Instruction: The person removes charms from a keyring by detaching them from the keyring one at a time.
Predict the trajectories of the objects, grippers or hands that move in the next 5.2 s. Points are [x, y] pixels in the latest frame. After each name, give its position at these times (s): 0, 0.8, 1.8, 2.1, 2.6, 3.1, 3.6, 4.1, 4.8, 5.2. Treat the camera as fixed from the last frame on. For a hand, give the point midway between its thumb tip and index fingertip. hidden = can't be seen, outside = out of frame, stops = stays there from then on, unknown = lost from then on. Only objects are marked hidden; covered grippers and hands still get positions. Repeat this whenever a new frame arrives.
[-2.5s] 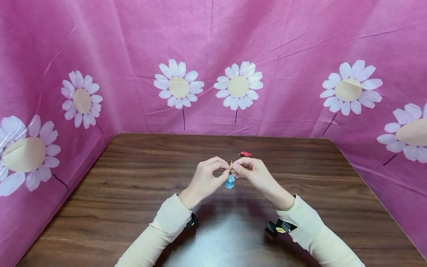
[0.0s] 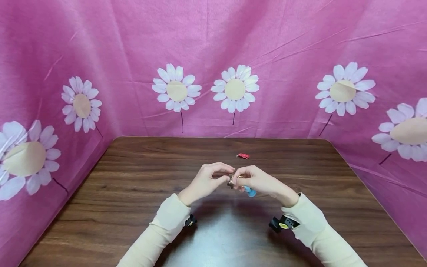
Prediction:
blue figure charm: [250, 191] [247, 190] [245, 184] [245, 183] [242, 182] [238, 180] stops
metal keyring with keys: [230, 182] [230, 179] [228, 175] [227, 176] [226, 175] [224, 172] stops
left hand: [236, 177] [234, 178] [232, 173] [232, 174] [228, 171] [225, 167] stops
right hand: [238, 185] [240, 181] [238, 177] [236, 177] [234, 175] [232, 171] stops

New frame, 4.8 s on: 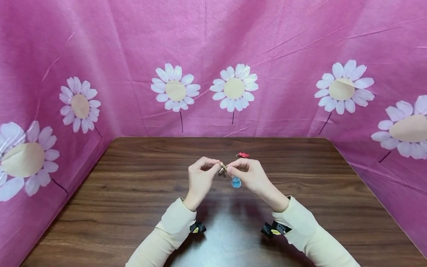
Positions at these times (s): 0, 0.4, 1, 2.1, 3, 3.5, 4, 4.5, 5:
blue figure charm: [236, 182] [236, 182] [238, 185] [237, 183] [237, 185] [238, 184] [236, 183] [239, 185] [243, 176]
metal keyring with keys: [222, 170] [222, 170] [224, 171] [224, 171] [223, 171] [224, 170] [221, 172] [211, 169] [207, 171]
left hand: [224, 163] [225, 165] [227, 165] [226, 164] [225, 165] [225, 168] [224, 167] [215, 164] [211, 167]
right hand: [231, 171] [231, 172] [234, 173] [233, 171] [232, 173] [232, 171] [229, 171] [237, 175] [247, 167]

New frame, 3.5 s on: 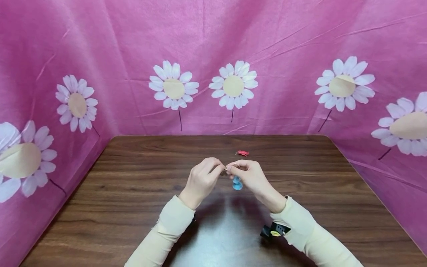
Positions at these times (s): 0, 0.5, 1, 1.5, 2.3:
blue figure charm: [238, 183] [236, 182] [239, 184] [243, 175] [243, 160]
metal keyring with keys: [224, 169] [220, 172] [210, 168] [207, 171] [211, 162]
left hand: [225, 167] [224, 167] [215, 163] [210, 167] [213, 162]
right hand: [232, 170] [229, 170] [237, 174] [247, 166] [254, 159]

